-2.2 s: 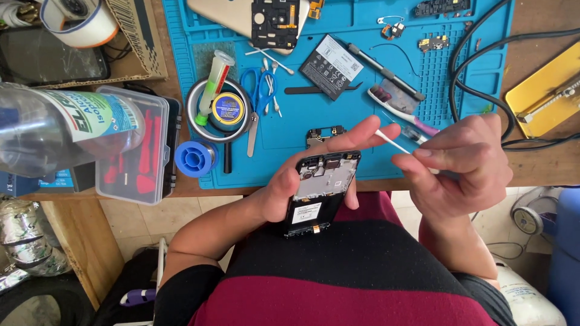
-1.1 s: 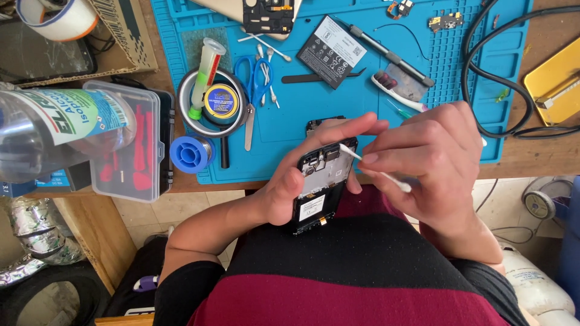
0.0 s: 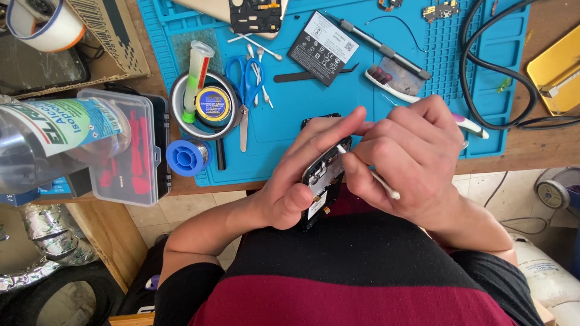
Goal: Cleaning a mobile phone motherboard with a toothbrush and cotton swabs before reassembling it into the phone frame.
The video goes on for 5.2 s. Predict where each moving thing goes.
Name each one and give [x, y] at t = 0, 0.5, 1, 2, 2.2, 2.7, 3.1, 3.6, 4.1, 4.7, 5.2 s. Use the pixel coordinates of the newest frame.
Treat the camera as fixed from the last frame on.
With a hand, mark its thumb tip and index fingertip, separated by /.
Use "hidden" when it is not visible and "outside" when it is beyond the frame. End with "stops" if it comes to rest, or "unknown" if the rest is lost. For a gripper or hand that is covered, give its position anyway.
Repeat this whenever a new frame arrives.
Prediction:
opened phone frame: [323, 184] [309, 182] [309, 181] [308, 180] [306, 178] [305, 178] [306, 177] [305, 172] [304, 170] [288, 134] [286, 130]
white cotton swab: [369, 172] [391, 142] [363, 136] [365, 145] [332, 150] [330, 153] [320, 158] [343, 149] [402, 137] [368, 171] [353, 189]
left hand: [300, 192]/[354, 114] [267, 147]/[348, 100] [267, 148]/[349, 102] [269, 146]/[351, 99] [267, 145]/[350, 100] [270, 145]/[351, 98] [269, 143]/[350, 98] [264, 139]/[349, 90] [256, 136]/[344, 81] [227, 94]/[303, 32] [220, 91]/[297, 28]
right hand: [346, 149]/[368, 159] [379, 142]/[377, 130] [364, 136]/[366, 130] [362, 150]/[365, 138] [333, 150]/[335, 147] [327, 150]/[334, 150] [320, 160]/[325, 155] [338, 149]/[348, 147] [402, 136]/[406, 133] [366, 169]/[367, 165] [340, 192]/[348, 180]

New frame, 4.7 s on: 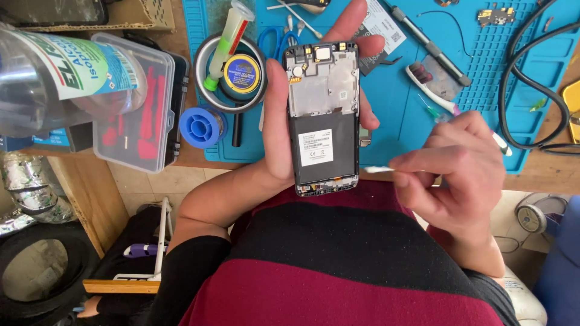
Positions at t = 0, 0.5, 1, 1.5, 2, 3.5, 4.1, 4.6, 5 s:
opened phone frame: [324, 118] [322, 113] [276, 108] [272, 151] [291, 158] [299, 158] [313, 155] [315, 147] [321, 150]
white cotton swab: [399, 169] [379, 185] hidden hidden hidden hidden hidden hidden hidden
phone motherboard: [364, 134] [364, 134] [364, 134] [364, 134] [351, 131] [373, 143] [390, 130] [406, 115] [412, 127]
left hand: [273, 63]/[357, 10] [266, 58]/[352, 5] [208, 71]/outside [221, 122]/[316, 61] [253, 125]/[338, 78] [252, 120]/[351, 64] [265, 121]/[363, 57] [276, 117]/[348, 54] [286, 121]/[359, 63]
right hand: [398, 167]/[398, 163] [366, 186]/[375, 176] [375, 153]/[399, 109] [349, 151]/[373, 102] [349, 145]/[378, 104] [371, 165]/[388, 124] [393, 157]/[442, 126] [399, 147]/[445, 113] [379, 151]/[425, 121]

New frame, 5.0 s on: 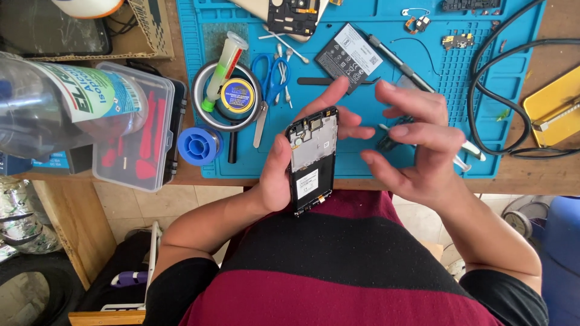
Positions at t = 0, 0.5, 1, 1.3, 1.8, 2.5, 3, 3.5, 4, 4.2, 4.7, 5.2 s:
opened phone frame: [313, 161] [302, 149] [304, 153] [303, 145] [303, 144] [317, 152] [318, 161] [316, 154] [312, 148] [308, 147] stops
phone motherboard: [391, 138] [368, 124] [367, 135] [367, 135] [379, 148] [379, 163] [405, 142] [402, 119] [398, 110] [396, 105] [395, 105] [394, 99]
left hand: [280, 136]/[342, 84] [267, 125]/[321, 73] [266, 123]/[321, 76] [266, 120]/[319, 76] [264, 118]/[318, 75] [278, 117]/[340, 79] [280, 135]/[340, 86] [277, 124]/[330, 79] [274, 118]/[323, 75] [270, 116]/[319, 73] [270, 118]/[318, 72] [266, 118]/[313, 70]
right hand: [364, 161]/[402, 132] [367, 157]/[384, 105] [360, 139]/[367, 107] [360, 152]/[366, 114] [382, 152]/[389, 139] [396, 203]/[404, 209] [432, 149]/[479, 173] [440, 122]/[469, 131] [431, 108]/[471, 109] [427, 111]/[470, 100] [420, 108]/[456, 94] [415, 107]/[439, 96]

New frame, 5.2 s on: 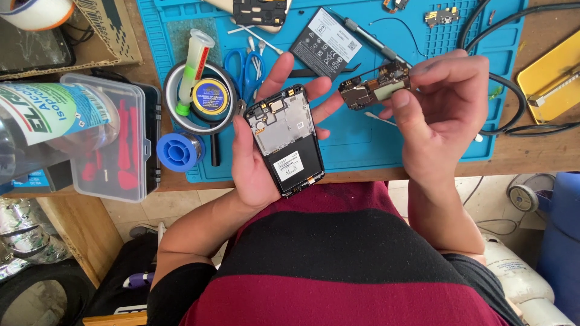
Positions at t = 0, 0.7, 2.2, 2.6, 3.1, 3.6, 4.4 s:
opened phone frame: [285, 141] [302, 154] [287, 129] [288, 126] [289, 125] [297, 131] [312, 142]
phone motherboard: [375, 86] [382, 83] [365, 76] [367, 79] [364, 95] [361, 111] [357, 134]
left hand: [238, 119]/[288, 61] [271, 169]/[302, 82] [240, 104]/[286, 45] [241, 96]/[289, 42] [244, 88]/[293, 38] [255, 86]/[311, 45] [282, 94]/[337, 60]
right hand: [397, 93]/[423, 79] [364, 92]/[407, 65] [374, 96]/[403, 33] [380, 108]/[399, 45] [375, 130]/[376, 77] [353, 153]/[375, 86] [343, 161]/[376, 115]

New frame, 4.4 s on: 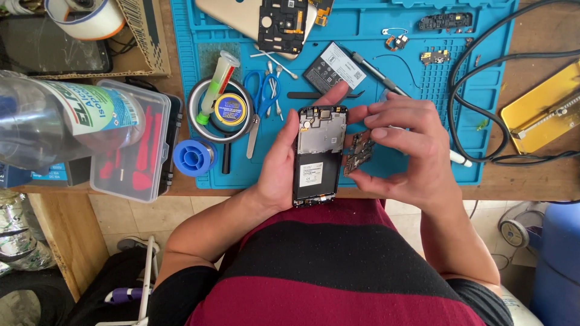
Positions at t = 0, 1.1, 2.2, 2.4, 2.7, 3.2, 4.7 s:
opened phone frame: [318, 156] [337, 181] [332, 178] [331, 177] [331, 177] [332, 174] [333, 186]
phone motherboard: [360, 150] [432, 132] [352, 153] [350, 154] [347, 156] [340, 156] [337, 173]
left hand: [296, 111]/[345, 87] [343, 179]/[366, 142] [328, 170]/[344, 136] [330, 174]/[347, 134] [328, 179]/[346, 132] [324, 182]/[343, 129] [314, 174]/[318, 179]
right hand: [346, 175]/[377, 134] [430, 175]/[453, 113] [338, 174]/[368, 139] [334, 174]/[359, 141] [331, 182]/[352, 143] [339, 173]/[355, 144] [372, 165]/[371, 153]

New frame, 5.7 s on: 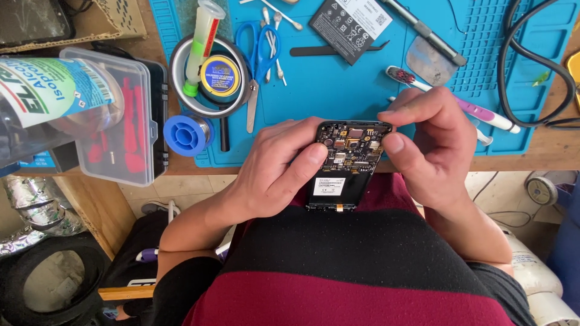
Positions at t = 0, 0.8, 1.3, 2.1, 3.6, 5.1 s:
opened phone frame: [344, 166] [340, 166] [336, 165] [338, 162] [334, 113] [341, 121]
phone motherboard: [351, 149] [346, 147] [342, 144] [342, 140] [331, 87] [341, 96]
left hand: [323, 149]/[323, 154] [316, 146]/[307, 154] [312, 143]/[300, 153] [314, 149]/[310, 154] [314, 122]/[328, 74] [332, 139]/[338, 90]
right hand: [391, 136]/[391, 121] [384, 144]/[389, 119] [375, 141]/[383, 118] [372, 152]/[380, 112] [345, 161]/[358, 125] [352, 134]/[341, 88]

